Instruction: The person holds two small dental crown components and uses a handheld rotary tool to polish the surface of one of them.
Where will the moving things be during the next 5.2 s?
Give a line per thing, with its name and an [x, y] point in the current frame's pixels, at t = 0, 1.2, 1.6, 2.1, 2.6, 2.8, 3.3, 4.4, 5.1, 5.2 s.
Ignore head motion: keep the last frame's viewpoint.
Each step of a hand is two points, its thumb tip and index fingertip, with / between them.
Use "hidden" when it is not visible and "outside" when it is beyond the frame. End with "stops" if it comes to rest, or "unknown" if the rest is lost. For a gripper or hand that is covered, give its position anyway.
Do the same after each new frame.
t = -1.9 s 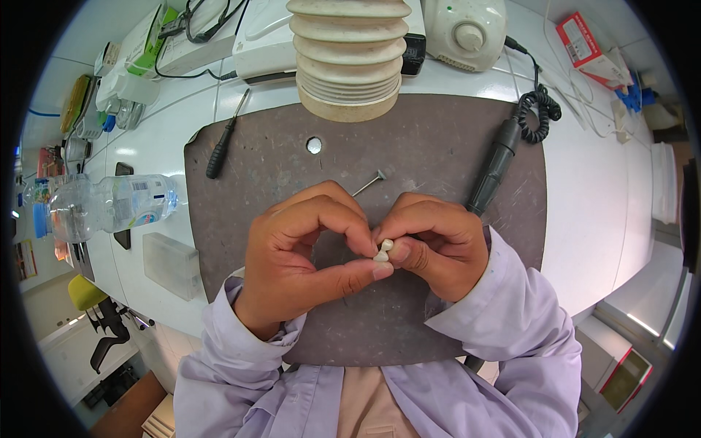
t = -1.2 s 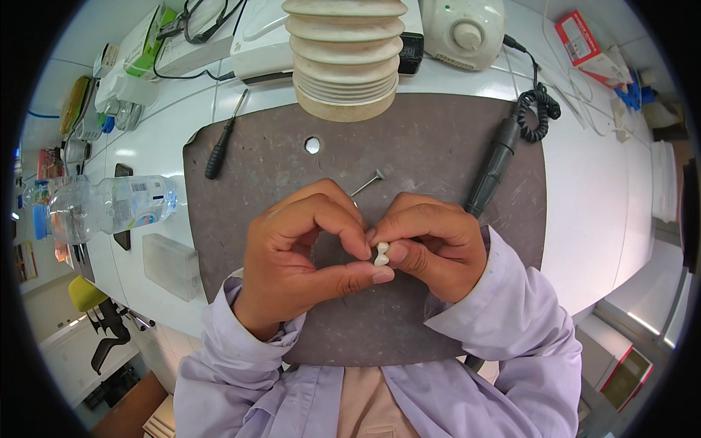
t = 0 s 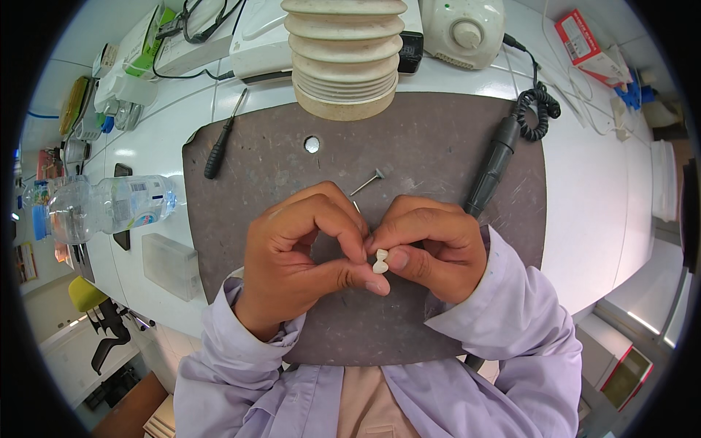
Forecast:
small white joined dental crowns: [381, 261] [381, 259] [379, 260] [380, 254] [324, 188] [257, 208] hidden [403, 213] [394, 227] [395, 227]
dark gray corded rotary handpiece: [493, 170] [493, 170] [493, 170] [493, 170] [493, 170] [493, 170] [464, 156] [528, 227] [493, 293] [492, 293]
left hand: [386, 288]/[357, 256] [381, 278]/[366, 254] [379, 275]/[367, 247] [377, 268]/[370, 243] [305, 189]/[320, 180] [219, 219]/[239, 199] unknown
right hand: [387, 265]/[370, 248] [388, 271]/[376, 248] [382, 281]/[378, 253] [380, 272]/[377, 243] [411, 243]/[404, 211] [493, 175]/[492, 178] [453, 150]/[481, 164] [472, 202]/[457, 170] [429, 263]/[445, 239] [429, 264]/[445, 241]

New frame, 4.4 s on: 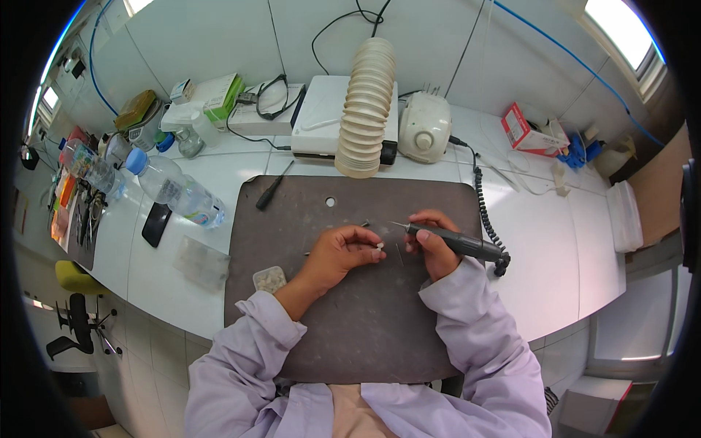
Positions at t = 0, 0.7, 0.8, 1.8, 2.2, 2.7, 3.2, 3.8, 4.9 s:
dark gray corded rotary handpiece: [455, 241] [436, 284] [436, 284] [424, 293] stops
right hand: [421, 233]/[412, 218] [395, 269]/[403, 249] [395, 269]/[403, 250] [387, 273]/[395, 258] [386, 272]/[394, 259] [388, 271]/[394, 258] [387, 273]/[394, 260] [390, 270]/[398, 257] [385, 276]/[393, 260]

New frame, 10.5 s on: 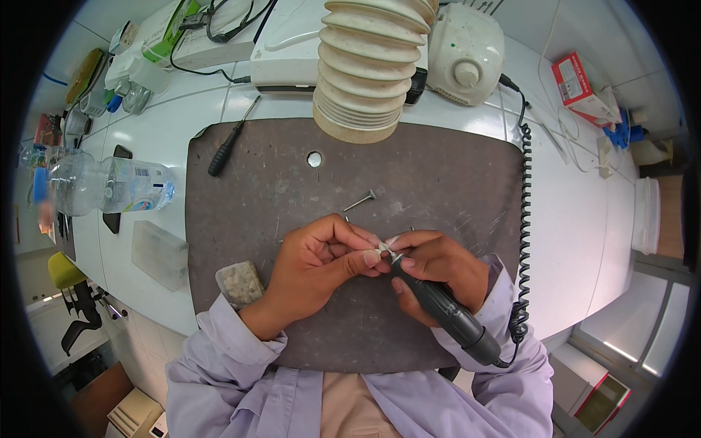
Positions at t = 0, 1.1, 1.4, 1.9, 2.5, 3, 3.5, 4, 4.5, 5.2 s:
small white joined dental crowns: [382, 246] [382, 247] [382, 247] [380, 249] [380, 252] [381, 253] [381, 250] [379, 252] [383, 275] [383, 277]
right hand: [397, 279]/[410, 269] [396, 283]/[412, 272] [394, 282]/[408, 270] [397, 287]/[412, 276] [397, 283]/[410, 273] [396, 283]/[410, 273] [394, 283]/[407, 273] [402, 279]/[419, 259] [396, 294]/[404, 268] [399, 293]/[405, 266]

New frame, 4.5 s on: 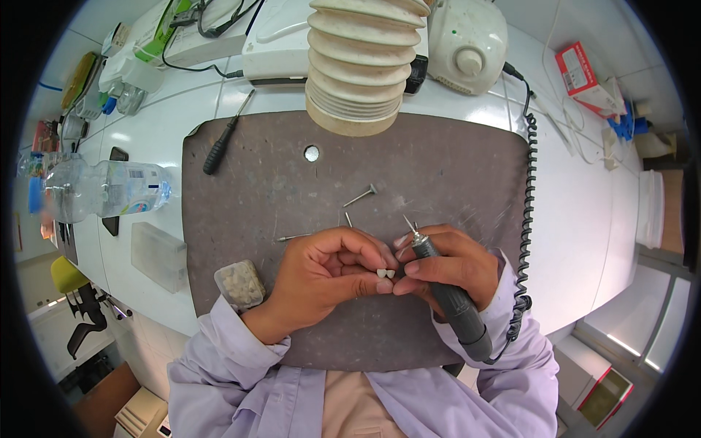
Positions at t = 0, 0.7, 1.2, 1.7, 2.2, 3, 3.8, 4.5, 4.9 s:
small white joined dental crowns: [386, 274] [386, 276] [385, 265] [384, 256] stops
dark gray corded rotary handpiece: [452, 298] [453, 299] [479, 308] [458, 319] [455, 318] [450, 319] [449, 317] [449, 317] [444, 320]
left hand: [383, 290]/[377, 266] [384, 292]/[377, 268] [378, 273]/[380, 251] [372, 255]/[380, 247] [373, 256]/[379, 249] [373, 258]/[379, 250] [372, 254]/[376, 250] stops
right hand: [399, 293]/[408, 267] [403, 291]/[409, 265] [418, 306]/[426, 273] [407, 296]/[422, 279] [405, 288]/[423, 278] [404, 282]/[419, 280] [402, 281]/[419, 275] [401, 283]/[417, 274] [397, 283]/[411, 276]

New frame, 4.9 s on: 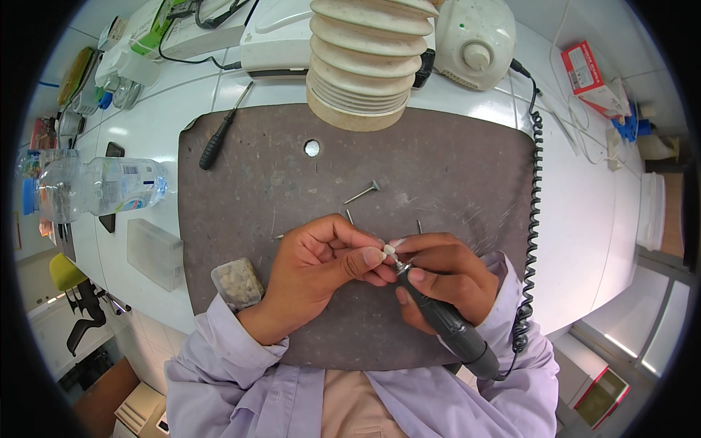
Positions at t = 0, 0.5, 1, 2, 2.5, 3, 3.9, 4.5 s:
dark gray corded rotary handpiece: [448, 322] [449, 319] [448, 324] [447, 323] [449, 320] [448, 320] [447, 322] [467, 309]
right hand: [400, 283]/[415, 277] [401, 278]/[419, 273] [403, 280]/[418, 280] [400, 280]/[415, 278] [401, 276]/[420, 277] [400, 279]/[415, 277] [401, 279]/[419, 277] [409, 285]/[429, 269]

